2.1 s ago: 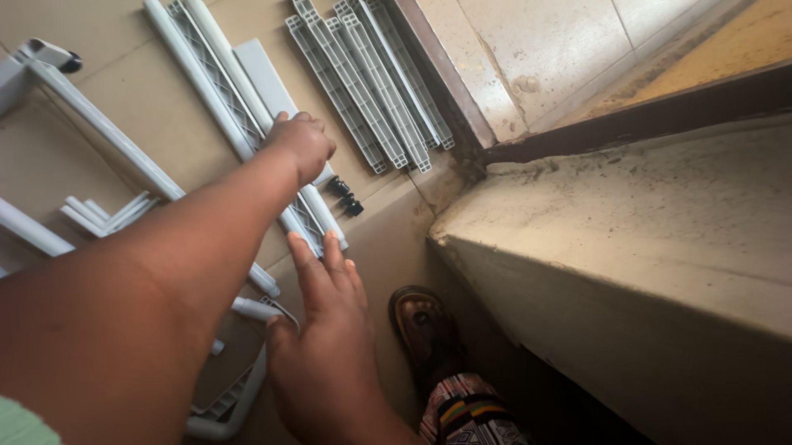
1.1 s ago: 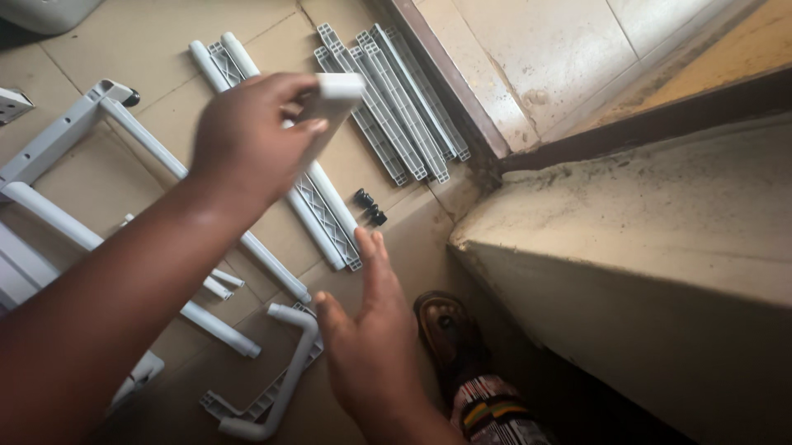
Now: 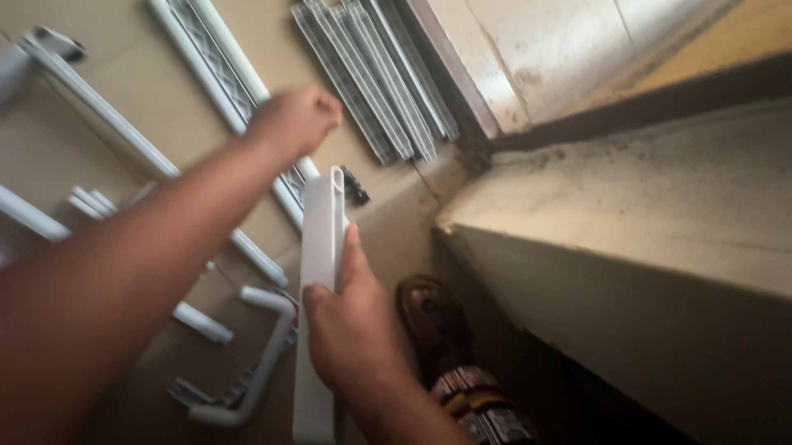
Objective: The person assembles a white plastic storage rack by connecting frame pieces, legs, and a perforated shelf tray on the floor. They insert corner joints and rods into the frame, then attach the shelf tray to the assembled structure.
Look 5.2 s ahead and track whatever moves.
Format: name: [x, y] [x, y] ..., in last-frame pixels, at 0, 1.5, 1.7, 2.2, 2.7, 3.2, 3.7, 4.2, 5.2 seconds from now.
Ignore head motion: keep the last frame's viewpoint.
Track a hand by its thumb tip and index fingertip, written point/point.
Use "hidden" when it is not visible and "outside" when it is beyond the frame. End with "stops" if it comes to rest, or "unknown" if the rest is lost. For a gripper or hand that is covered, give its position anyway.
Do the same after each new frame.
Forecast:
white plastic base bar: [319, 303] [333, 311] [314, 285] [232, 343] [163, 396] [152, 428] outside outside outside
black caster wheel: [350, 183] [307, 121] [215, 178] [193, 366] [187, 392] [192, 394] [197, 397] [202, 400] [247, 346]
black caster wheel: [359, 197] [298, 154] [208, 229] [170, 440] outside outside outside outside hidden
left hand: [338, 120]/[334, 117] [313, 128]/[309, 120] [217, 181]/[221, 188] [176, 392]/[174, 360] [157, 402]/[167, 384] [117, 420]/[165, 392] [126, 424]/[169, 404] [128, 432]/[183, 399] outside/[238, 405]
right hand: [317, 291]/[351, 228] [330, 313]/[342, 238] [301, 291]/[340, 218] [218, 353]/[240, 273] [149, 422]/[177, 327] outside/[156, 382] outside/[158, 416] [195, 429]/[198, 390] [201, 365]/[227, 358]

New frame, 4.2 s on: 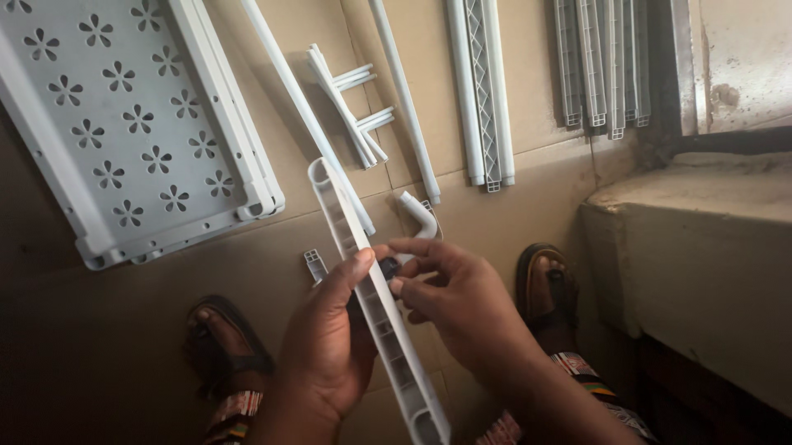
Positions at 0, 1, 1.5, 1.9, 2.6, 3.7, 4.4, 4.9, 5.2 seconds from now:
white plastic base bar: [375, 303] [394, 313] [371, 350] [359, 344] [369, 345] [387, 358] [396, 352] [356, 306] [323, 253]
black caster wheel: [389, 268] [449, 233] [407, 250] [375, 263] [398, 247] [422, 284] [417, 283] [295, 198] [235, 160]
black caster wheel: [356, 315] hidden hidden hidden hidden hidden hidden hidden [267, 263]
left hand: [360, 258]/[389, 256] [423, 324]/[409, 289] [343, 233]/[368, 261] [319, 231]/[351, 252] [342, 238]/[374, 256] [393, 257]/[414, 273] [380, 239]/[411, 265] [251, 218]/[289, 223] [208, 214]/[235, 207]
right hand: [396, 287]/[389, 257] [424, 228]/[420, 240] [388, 261]/[378, 289] [369, 270]/[372, 260] [391, 243]/[400, 221] [423, 224]/[379, 258] [425, 204]/[400, 245] [352, 282]/[357, 286] [359, 286]/[375, 268]

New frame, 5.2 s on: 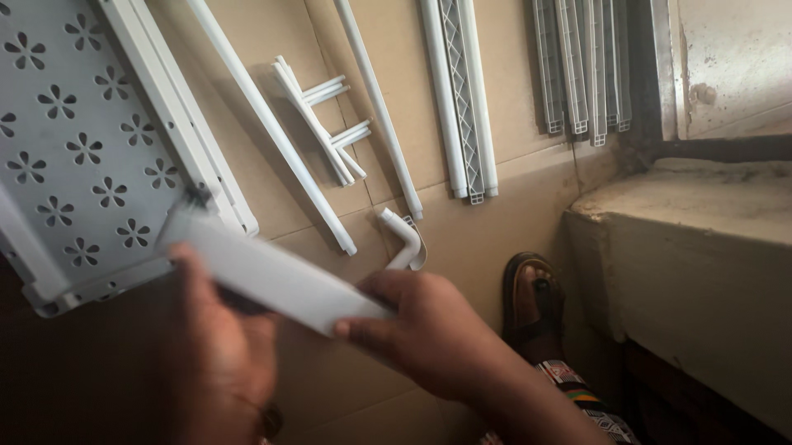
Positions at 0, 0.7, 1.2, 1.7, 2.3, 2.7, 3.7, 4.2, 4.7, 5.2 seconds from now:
white plastic base bar: [301, 292] [302, 253] [271, 250] [299, 207] [305, 204] [311, 198] [278, 231] [298, 235] [414, 235] [423, 247]
black caster wheel: [198, 198] [278, 179] [222, 175] [301, 84] [313, 80] [296, 62] [219, 110] [289, 109] [465, 140] [481, 156]
black caster wheel: [241, 300] [354, 304] [381, 251] [330, 286] [329, 312] [329, 302] [352, 324] [362, 333] hidden hidden
left hand: [171, 257]/[205, 239] [277, 258]/[330, 255] [276, 256]/[306, 247] [280, 261]/[320, 261] [313, 265]/[337, 269] [305, 260]/[349, 254] [308, 255]/[332, 264] [342, 270]/[328, 259] [382, 310]/[389, 253] [326, 250]/[334, 245]
right hand: [339, 329]/[357, 301] [330, 325]/[335, 267] [387, 260]/[385, 236] [344, 276]/[347, 269] [336, 296]/[347, 299] [304, 303]/[312, 285] [334, 303]/[324, 330] [361, 275]/[366, 276] [373, 262]/[384, 272] [390, 271]/[387, 278]

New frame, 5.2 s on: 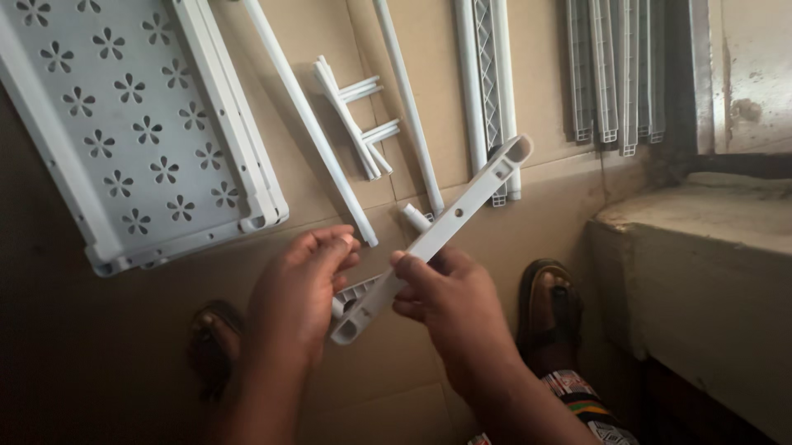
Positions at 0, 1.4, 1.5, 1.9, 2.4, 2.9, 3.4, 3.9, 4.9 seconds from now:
white plastic base bar: [434, 237] [430, 252] [431, 252] [462, 255] [476, 241] [473, 229] [462, 222] [472, 203] [488, 198]
black caster wheel: [496, 152] [496, 167] [501, 169] [547, 212] [571, 187] [579, 201] [563, 175] [580, 145] [593, 134]
white frame with two rods and wheeled end bar: [344, 72] [337, 77] [342, 75] [354, 74] [356, 78] [350, 80] [345, 83] [354, 84] [364, 87]
left hand: [342, 235]/[350, 232] [335, 170]/[334, 181] [339, 162]/[337, 173] [328, 133]/[331, 145] [336, 145]/[333, 149] [344, 157]/[338, 169] [349, 176]/[340, 188] [356, 164]/[347, 173] [333, 132]/[341, 147]
right hand: [401, 257]/[399, 265] [399, 263]/[396, 272] [399, 265]/[397, 269] [452, 256]/[444, 251] [443, 245]/[428, 230] [421, 254]/[434, 245] [415, 249]/[432, 242] [372, 271]/[380, 247] [393, 272]/[404, 227]

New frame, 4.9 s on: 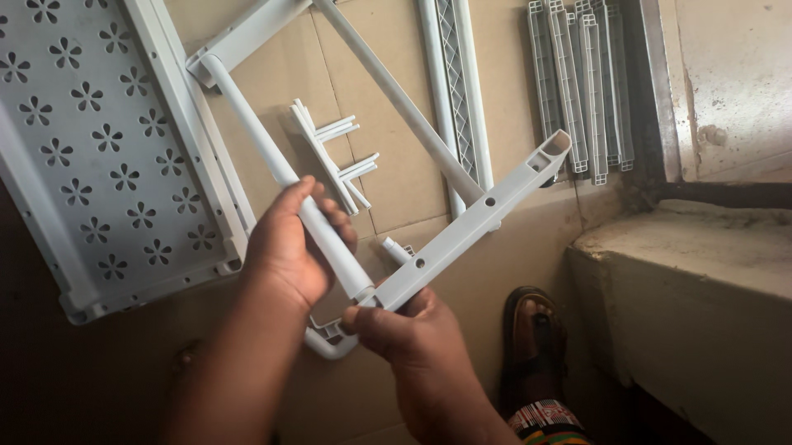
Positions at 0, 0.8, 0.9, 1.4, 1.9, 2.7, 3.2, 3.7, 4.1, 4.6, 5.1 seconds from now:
white plastic base bar: [455, 240] [461, 253] [456, 251] [438, 276] [444, 290] [417, 293] [419, 298] [407, 299] [408, 298] [423, 306] [403, 292]
black caster wheel: [549, 180] [556, 197] [554, 196] [554, 216] [553, 232] [505, 259] [505, 272] [484, 271] [483, 270] [500, 278] [500, 276]
white frame with two rods and wheeled end bar: [338, 132] [345, 145] [340, 143] [341, 153] [335, 141] [326, 144] [324, 146] [329, 141] [331, 140] [340, 147] [333, 150]
left hand: [307, 178]/[315, 191] [434, 126]/[380, 131] [465, 112]/[434, 138] [446, 169]/[445, 175] [432, 163]/[430, 163] [413, 132]/[415, 145] [415, 147]/[411, 164] [413, 145]/[410, 162] [408, 144]/[403, 167] [427, 163]/[420, 189] [441, 167]/[443, 180]
right hand: [361, 318]/[378, 267] [360, 315]/[387, 261] [359, 324]/[366, 269] [451, 259]/[437, 235] [455, 267]/[478, 253] [430, 274]/[426, 258] [462, 264]/[441, 263] [465, 265]/[421, 259] [445, 268]/[416, 275] [466, 268]/[436, 269] [451, 276]/[433, 260]

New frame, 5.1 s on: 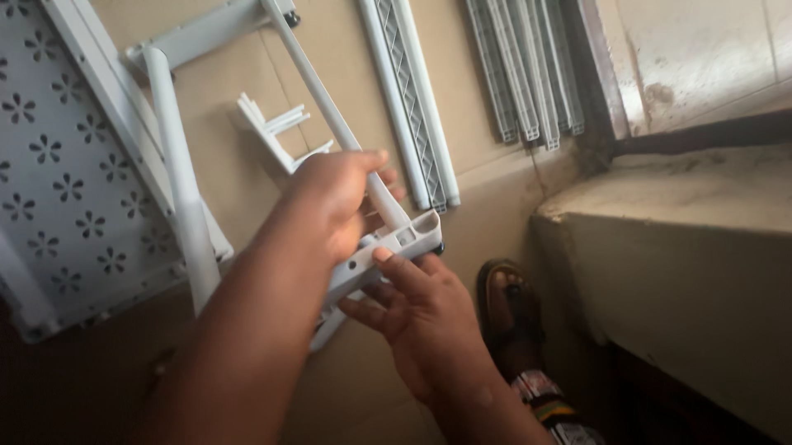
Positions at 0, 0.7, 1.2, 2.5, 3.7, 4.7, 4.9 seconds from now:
white plastic base bar: [344, 274] [320, 277] [308, 286] [257, 321] [314, 298] [306, 292] [328, 266]
white frame with two rods and wheeled end bar: [260, 142] [256, 135] [244, 130] [272, 108] [262, 133] [252, 142] [268, 135]
left hand: [377, 150]/[383, 163] [220, 295]/[208, 276] [176, 300]/[176, 289] [68, 300]/[156, 277] [173, 272]/[197, 270] [166, 317]/[211, 308] [166, 327]/[239, 308]
right hand: [387, 253]/[375, 240] [392, 243]/[379, 239] [390, 266]/[366, 272] [126, 130]/[164, 164] [160, 181]/[191, 204] [284, 305]/[262, 300] [317, 280]/[294, 275]

